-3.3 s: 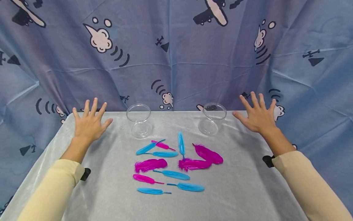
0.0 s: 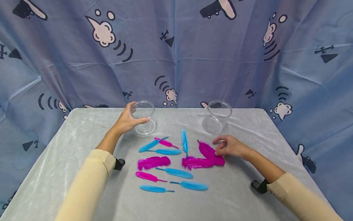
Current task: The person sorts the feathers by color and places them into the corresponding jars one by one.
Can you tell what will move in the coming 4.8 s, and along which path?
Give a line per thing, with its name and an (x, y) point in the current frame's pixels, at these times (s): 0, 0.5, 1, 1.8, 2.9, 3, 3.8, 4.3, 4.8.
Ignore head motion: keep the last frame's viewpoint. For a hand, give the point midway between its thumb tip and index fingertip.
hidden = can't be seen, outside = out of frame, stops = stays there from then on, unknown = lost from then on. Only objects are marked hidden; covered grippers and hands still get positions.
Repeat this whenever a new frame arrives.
large magenta feather: (211, 154) (210, 154) (207, 141) (180, 108) (146, 93) (144, 93) (139, 105) (141, 116) (145, 124)
right hand: (220, 149) (219, 149) (216, 136) (191, 106) (159, 93) (157, 94) (152, 103) (151, 107) (168, 113)

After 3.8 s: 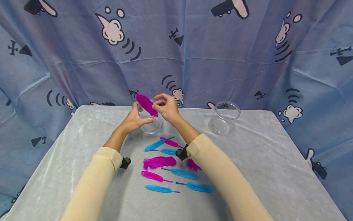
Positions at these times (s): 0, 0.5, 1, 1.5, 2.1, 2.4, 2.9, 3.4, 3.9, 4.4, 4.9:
large magenta feather: (146, 104) (148, 115) (151, 124) stops
fluffy magenta feather: (194, 165) (194, 165) (194, 165) (194, 165) (194, 165) (194, 165) (208, 164) (208, 165) (206, 163) (207, 156) (199, 138)
right hand: (159, 103) (159, 106) (175, 113) (200, 134) (210, 150) (213, 156) (217, 159) (214, 159) (214, 156) (214, 148) (208, 130)

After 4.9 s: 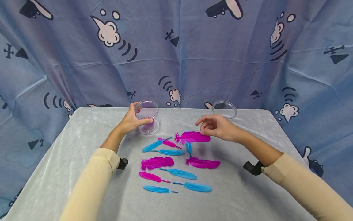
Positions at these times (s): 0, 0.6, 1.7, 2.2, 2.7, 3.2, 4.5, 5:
fluffy magenta feather: (194, 137) (176, 111) (153, 105) (150, 109) (149, 111) (153, 119) stops
right hand: (205, 129) (190, 106) (168, 101) (164, 104) (160, 103) (162, 104) (210, 148) (213, 158)

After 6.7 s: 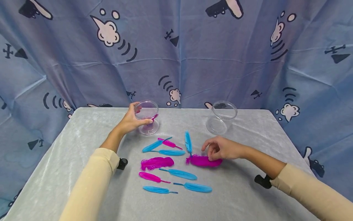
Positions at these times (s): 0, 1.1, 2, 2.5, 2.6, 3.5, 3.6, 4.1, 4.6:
fluffy magenta feather: (204, 161) (202, 152) (183, 112) (162, 106) (159, 107) (147, 109) (146, 109) (150, 114) hidden
right hand: (212, 155) (209, 145) (193, 110) (174, 104) (171, 105) (160, 106) (159, 106) (157, 105) (173, 110)

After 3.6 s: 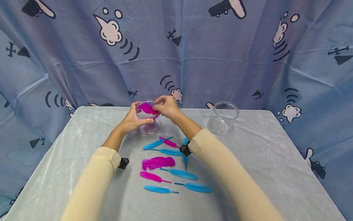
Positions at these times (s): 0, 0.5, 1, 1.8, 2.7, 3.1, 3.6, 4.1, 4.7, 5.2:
small pink feather: (170, 143) (170, 143) (170, 143) (170, 143) (170, 143) (170, 142) (170, 142) (169, 143) (172, 138) (173, 123)
right hand: (160, 106) (159, 105) (175, 110) (178, 138) (180, 143) (180, 142) (179, 141) (180, 139) (182, 132) (185, 118)

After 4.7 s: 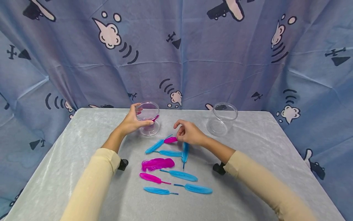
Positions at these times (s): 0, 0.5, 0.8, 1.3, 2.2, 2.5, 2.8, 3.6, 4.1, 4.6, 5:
small pink feather: (172, 140) (172, 125) (169, 112) (160, 102) (146, 114) (152, 119) hidden hidden hidden hidden hidden
right hand: (182, 134) (184, 120) (182, 107) (174, 97) (159, 108) (155, 111) (155, 111) (167, 126) (172, 146) (174, 158) (173, 160)

